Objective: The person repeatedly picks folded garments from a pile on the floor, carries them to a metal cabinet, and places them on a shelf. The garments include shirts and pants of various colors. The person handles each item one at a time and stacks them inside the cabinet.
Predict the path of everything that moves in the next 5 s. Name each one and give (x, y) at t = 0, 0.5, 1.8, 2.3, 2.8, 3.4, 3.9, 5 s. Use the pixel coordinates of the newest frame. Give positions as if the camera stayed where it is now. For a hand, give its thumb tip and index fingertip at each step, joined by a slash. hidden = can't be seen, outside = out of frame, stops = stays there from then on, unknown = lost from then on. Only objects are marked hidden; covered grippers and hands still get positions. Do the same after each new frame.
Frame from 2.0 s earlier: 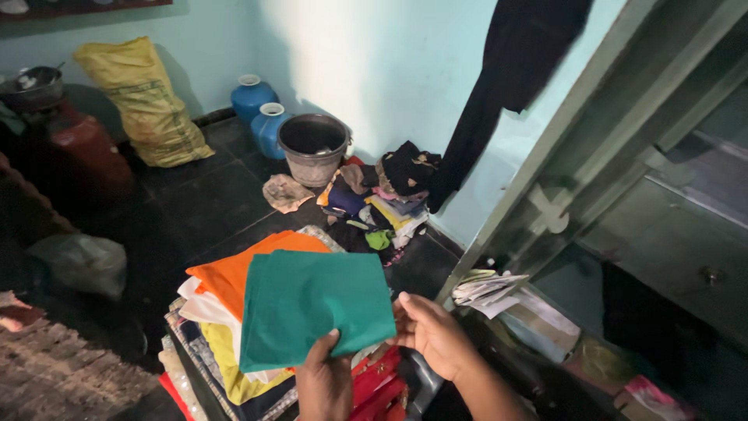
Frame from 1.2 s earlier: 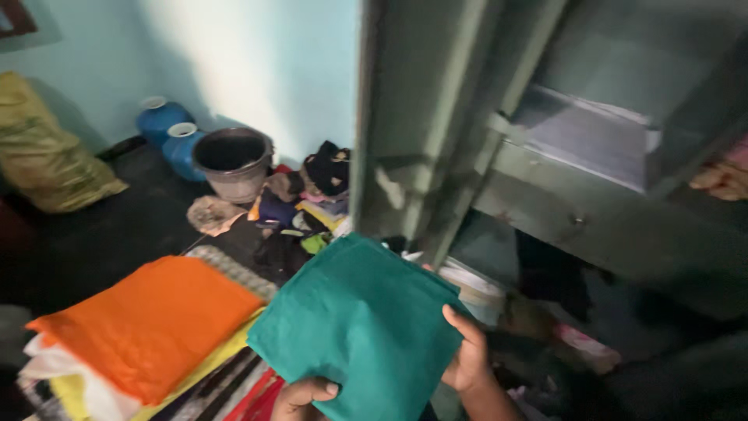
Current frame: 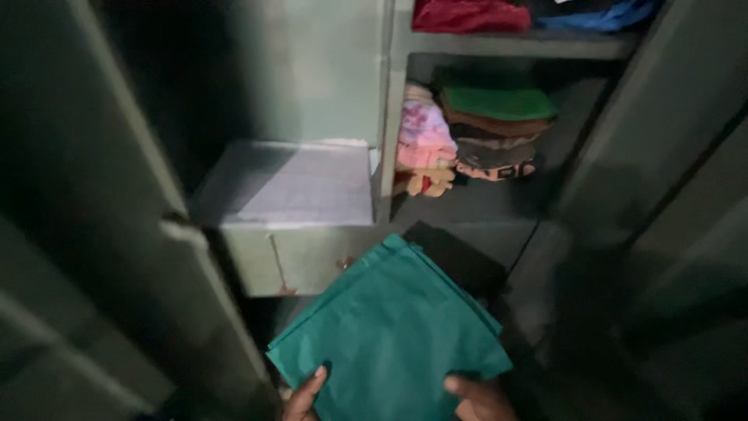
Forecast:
folded teal cloth: (389, 337) (437, 270) (494, 102) (491, 113) (496, 105) (496, 97) (496, 97) hidden
left hand: (329, 364)/(334, 340) (387, 255)/(398, 263) (433, 180)/(437, 185) (430, 180)/(433, 184) (431, 182)/(434, 185) (433, 185)/(436, 182) (399, 227)/(408, 224) (167, 396)/(233, 368)
right hand: (451, 354)/(453, 338) (479, 322)/(469, 306) (530, 91)/(526, 86) (518, 119)/(516, 112) (512, 126)/(517, 122) (456, 174)/(461, 165) (455, 177)/(456, 171) (347, 280)/(325, 282)

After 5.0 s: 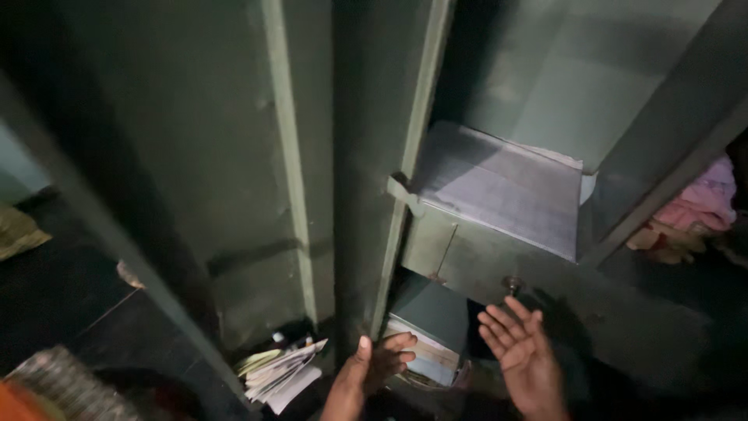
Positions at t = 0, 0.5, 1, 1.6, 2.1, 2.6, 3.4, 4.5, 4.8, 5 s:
folded orange cloth: (16, 403) (16, 403) (16, 403) (16, 403) outside outside outside outside outside outside
left hand: (358, 336)/(406, 338) outside/(356, 418) outside outside outside outside outside outside outside/(426, 416) outside/(440, 382)
right hand: (541, 315)/(506, 301) (478, 365)/(438, 350) (306, 419)/(273, 414) (87, 420)/outside outside outside outside outside outside outside/(613, 419)

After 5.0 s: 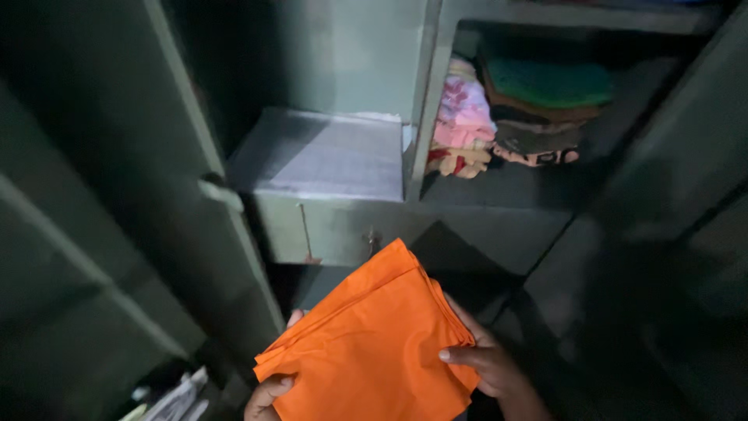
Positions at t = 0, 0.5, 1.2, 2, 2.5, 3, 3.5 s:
folded orange cloth: (372, 343) (408, 274) (512, 180) (543, 93) (517, 102) (548, 85) (548, 89)
left hand: (281, 382)/(284, 334) (325, 275)/(343, 242) (427, 180)/(460, 180) (476, 187)/(470, 174) (470, 182)/(469, 169) stops
right hand: (443, 347)/(440, 301) (480, 321)/(462, 307) (552, 215)/(552, 198) (582, 83)/(586, 77) (577, 86)/(574, 83) (563, 107)/(598, 89) (533, 116)/(556, 98)

